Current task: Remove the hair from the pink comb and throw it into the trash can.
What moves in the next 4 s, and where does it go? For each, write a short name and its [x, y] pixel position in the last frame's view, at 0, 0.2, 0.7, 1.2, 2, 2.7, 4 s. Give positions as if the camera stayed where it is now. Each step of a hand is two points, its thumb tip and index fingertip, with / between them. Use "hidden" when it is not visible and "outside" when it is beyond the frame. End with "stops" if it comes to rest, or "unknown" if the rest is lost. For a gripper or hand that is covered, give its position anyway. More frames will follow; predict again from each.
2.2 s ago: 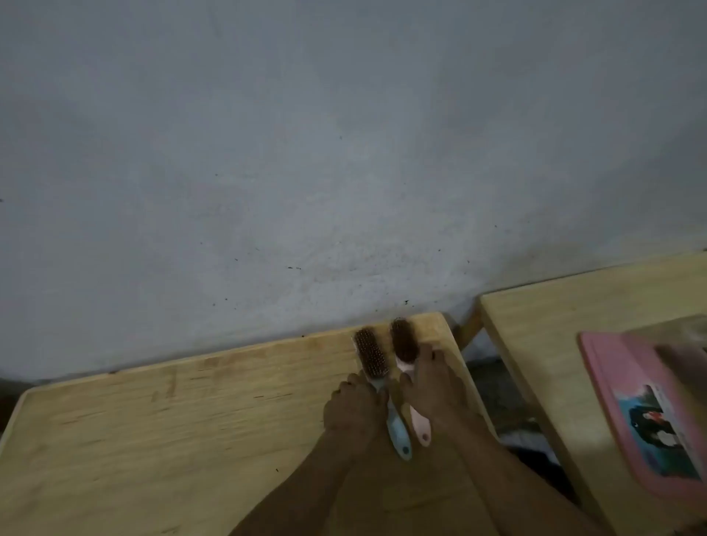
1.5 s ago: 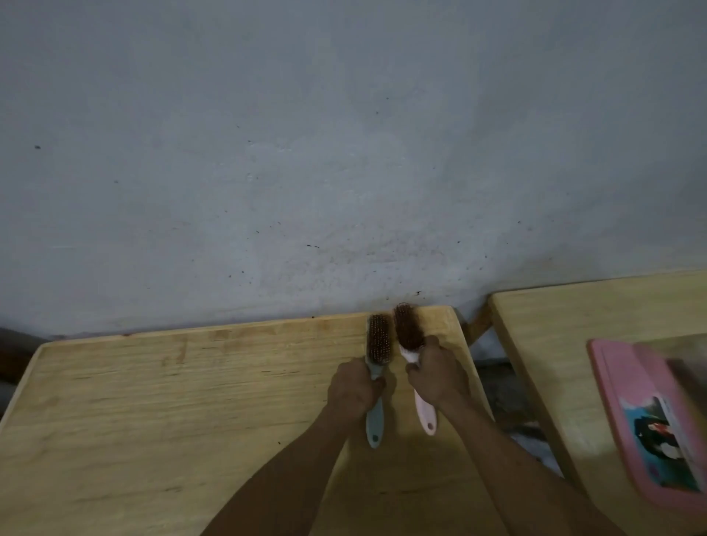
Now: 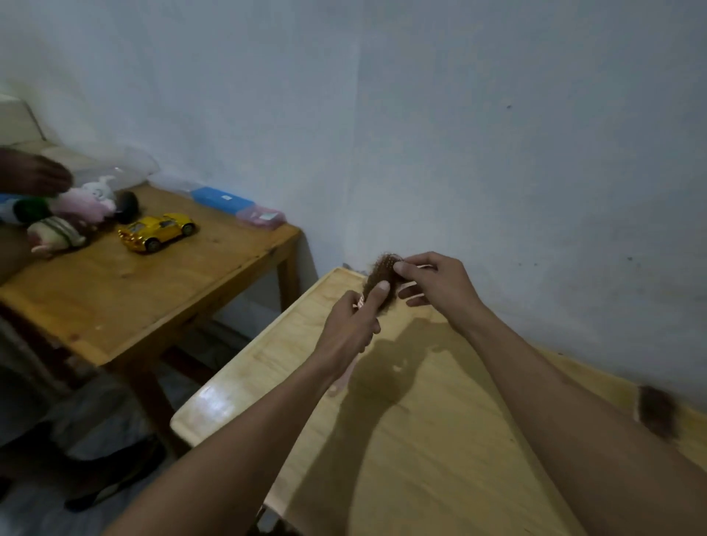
pink hairbrush comb: [360, 322] [321, 351] [152, 472] outside outside outside outside
clump of brown hair: [382, 281] [336, 304] [177, 393] outside outside outside outside
left hand: [383, 280]/[376, 307] [334, 311]/[334, 334] [161, 412]/[186, 435] outside outside outside outside
right hand: [397, 266]/[401, 269] [354, 290]/[355, 289] [204, 381]/[210, 374] outside outside outside outside

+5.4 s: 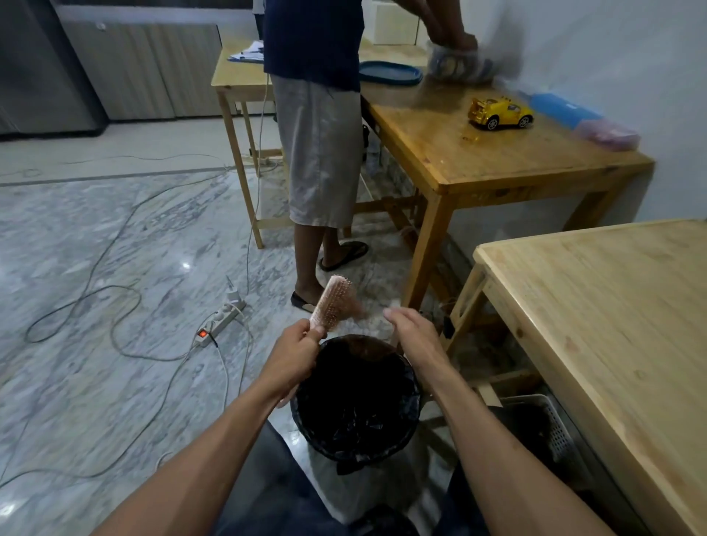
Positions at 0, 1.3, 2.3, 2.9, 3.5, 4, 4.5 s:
pink hairbrush comb: [312, 335] [296, 314] [321, 324] [326, 333] [316, 332] [313, 330] [331, 330]
clump of brown hair: [352, 314] [358, 354] [358, 360] [353, 353] [347, 351] [348, 349] [358, 358]
left hand: [320, 325]/[324, 338] [302, 305]/[306, 320] [331, 316]/[332, 329] [335, 326]/[329, 341] [321, 324]/[321, 340] [315, 323]/[320, 337] [335, 321]/[333, 336]
right hand: [385, 306]/[386, 308] [377, 331]/[380, 318] [369, 318]/[364, 324] [358, 312]/[356, 308] [373, 326]/[373, 307] [374, 322]/[375, 329] [361, 314]/[367, 316]

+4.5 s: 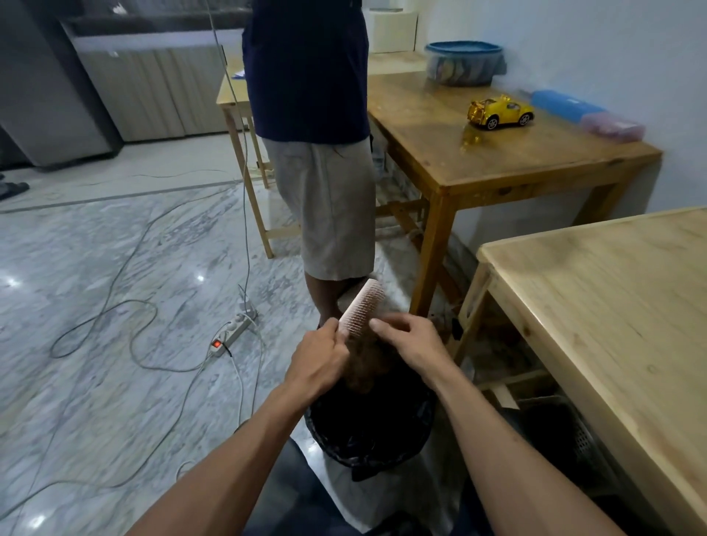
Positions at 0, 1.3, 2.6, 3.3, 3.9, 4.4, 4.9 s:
pink hairbrush comb: [338, 335] [333, 337] [339, 329] [339, 331] [340, 337] [312, 334] [323, 332]
clump of brown hair: [366, 362] [360, 369] [352, 378] [367, 396] hidden hidden hidden
left hand: [342, 326]/[340, 341] [338, 328]/[335, 343] [345, 324]/[344, 324] [340, 334]/[343, 324] [340, 342]/[347, 326] [315, 334]/[313, 327] [322, 330]/[320, 325]
right hand: [367, 318]/[374, 320] [361, 313]/[362, 320] [356, 336]/[352, 330] [368, 312]/[362, 308] [368, 336]/[366, 338] [395, 347]/[387, 352] [382, 349]/[377, 352]

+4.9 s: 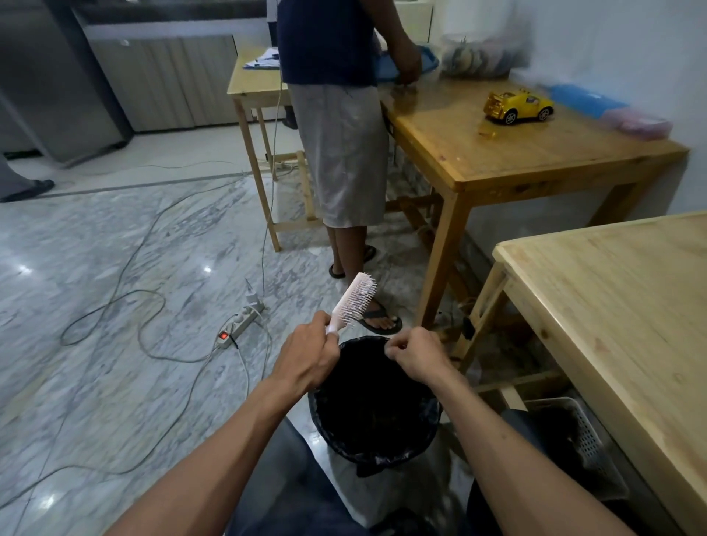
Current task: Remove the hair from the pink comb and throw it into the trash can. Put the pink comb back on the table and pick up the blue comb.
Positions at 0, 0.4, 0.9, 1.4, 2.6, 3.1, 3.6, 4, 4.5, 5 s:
pink hairbrush comb: [333, 328] [339, 335] [305, 330] [346, 335] [631, 233] outside outside outside stops
left hand: [332, 326]/[330, 322] [339, 335]/[338, 330] [309, 330]/[303, 324] [354, 339]/[343, 332] [605, 275]/[583, 246] outside outside outside unknown
right hand: [391, 347]/[387, 350] [367, 316]/[372, 303] [388, 356]/[377, 344] [380, 296]/[376, 304] outside outside outside outside unknown

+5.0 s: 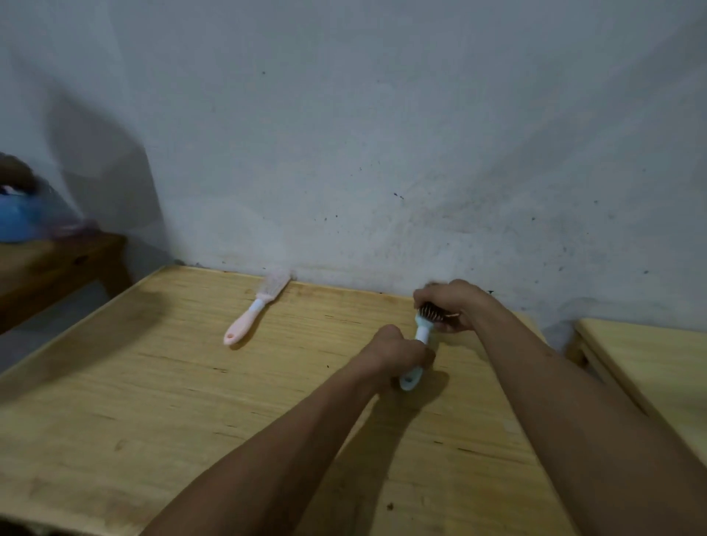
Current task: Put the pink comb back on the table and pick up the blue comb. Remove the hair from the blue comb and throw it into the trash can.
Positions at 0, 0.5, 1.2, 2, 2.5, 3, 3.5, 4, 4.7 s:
blue hairbrush comb: [422, 336] [257, 352] outside outside outside outside outside outside outside
clump of brown hair: [434, 311] [276, 291] outside outside outside outside outside outside outside
left hand: [428, 356]/[407, 350] [276, 309]/[274, 331] outside outside outside outside outside outside outside
right hand: [416, 310]/[424, 312] [261, 261]/[283, 280] outside outside outside outside outside outside outside

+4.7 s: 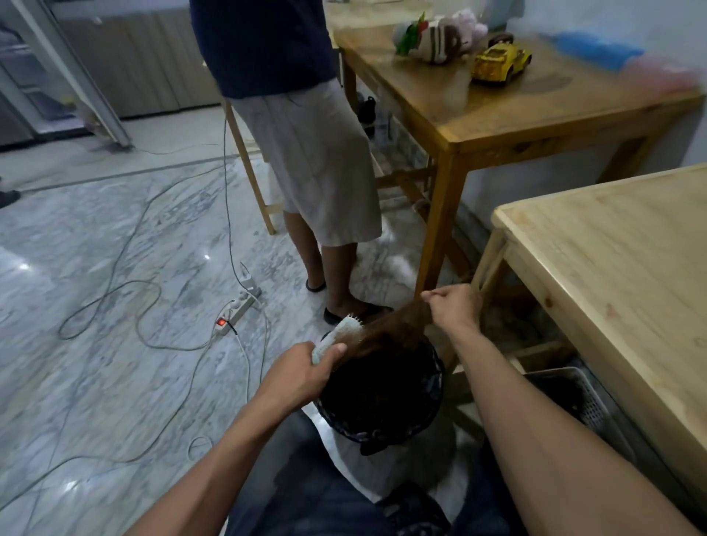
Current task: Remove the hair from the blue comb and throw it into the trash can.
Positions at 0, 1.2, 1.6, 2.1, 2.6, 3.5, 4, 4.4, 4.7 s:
blue hairbrush comb: [313, 364] [320, 344] [324, 345] [323, 340] [298, 339] [324, 343] [335, 331] [327, 326] [336, 331]
clump of brown hair: [390, 329] [355, 351] [378, 337] [352, 353] [385, 341] [377, 364] [353, 370] [367, 386] [367, 386]
left hand: [342, 341]/[312, 367] [346, 315]/[326, 348] [335, 308]/[330, 345] [337, 304]/[330, 339] [308, 303]/[304, 341] [322, 338]/[326, 335] [333, 334]/[342, 319] [328, 327]/[326, 327] [335, 332]/[340, 315]
right hand: [422, 295]/[425, 298] [363, 329]/[354, 310] [381, 299]/[387, 305] [353, 326]/[356, 313] [387, 315]/[383, 310] [379, 312]/[377, 304] [363, 314]/[363, 323] [374, 314]/[369, 320] [366, 303]/[364, 310]

